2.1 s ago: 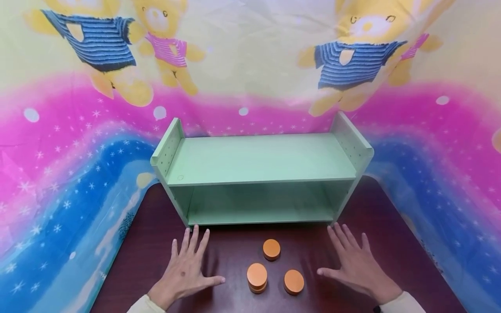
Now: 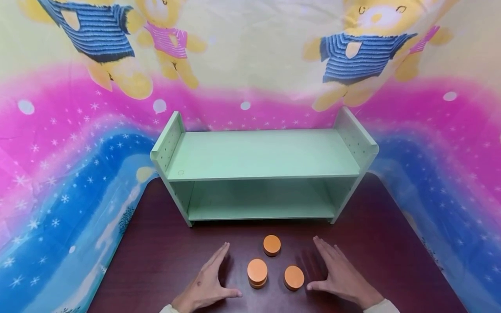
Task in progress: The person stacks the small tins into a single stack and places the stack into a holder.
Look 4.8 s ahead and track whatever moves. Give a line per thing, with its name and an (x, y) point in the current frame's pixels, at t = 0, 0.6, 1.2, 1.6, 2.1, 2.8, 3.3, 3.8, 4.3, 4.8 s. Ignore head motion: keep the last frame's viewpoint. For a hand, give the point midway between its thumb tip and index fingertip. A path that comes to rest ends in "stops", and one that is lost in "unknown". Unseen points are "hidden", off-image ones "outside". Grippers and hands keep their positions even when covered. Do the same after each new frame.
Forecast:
small round orange tin: (294, 278) (294, 278) (294, 278) (294, 278) (294, 278) (294, 278) (294, 278) (292, 276) (289, 274) (286, 271)
left hand: (238, 267) (248, 273) (255, 275) (257, 275) stops
right hand: (314, 263) (307, 267) (302, 273) (299, 275) (296, 277) (295, 278) (294, 278) (292, 276) (290, 274) (288, 270)

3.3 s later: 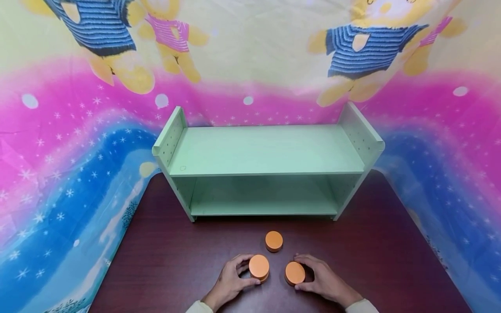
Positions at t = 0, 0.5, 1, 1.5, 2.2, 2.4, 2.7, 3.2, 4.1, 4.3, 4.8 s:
small round orange tin: (295, 274) (293, 272) (291, 270) (288, 267) (283, 262) (282, 261) (280, 261) (276, 259) (269, 259) (266, 260) (263, 262)
right hand: (296, 274) (294, 272) (292, 270) (289, 266) (283, 261) (282, 260) (280, 259) (277, 259) (268, 259) (266, 260) (263, 261)

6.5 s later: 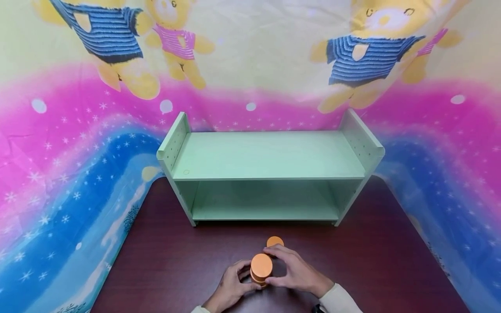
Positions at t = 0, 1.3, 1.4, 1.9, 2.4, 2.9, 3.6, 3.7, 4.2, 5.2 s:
right hand: (265, 266) (277, 260) (278, 259) (278, 255) (278, 251) (278, 248) stops

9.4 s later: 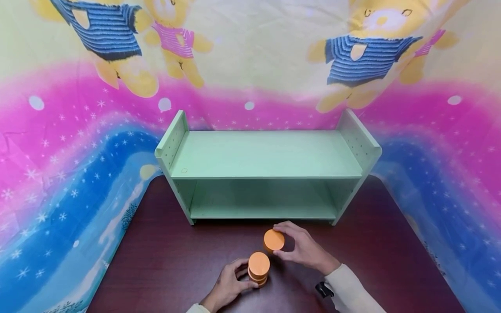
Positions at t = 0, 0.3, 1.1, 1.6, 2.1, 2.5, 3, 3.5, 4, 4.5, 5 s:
small round orange tin: (274, 241) (273, 241) (273, 243) (271, 245) (270, 249) (268, 250) (265, 254) (263, 256) stops
right hand: (276, 243) (275, 243) (274, 244) (273, 247) (272, 250) (270, 251) (267, 255) (265, 258) (263, 260) stops

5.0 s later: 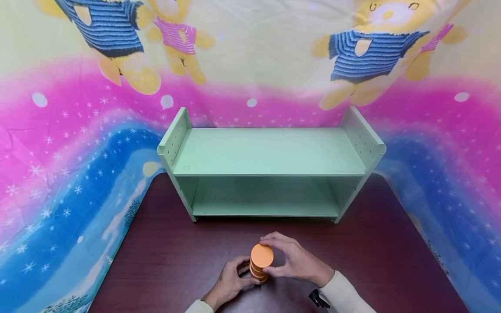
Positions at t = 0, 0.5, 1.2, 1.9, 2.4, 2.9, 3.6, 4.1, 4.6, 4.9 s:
right hand: (263, 259) (263, 259) (263, 259) (265, 259) (269, 261) (270, 265) (267, 268) stops

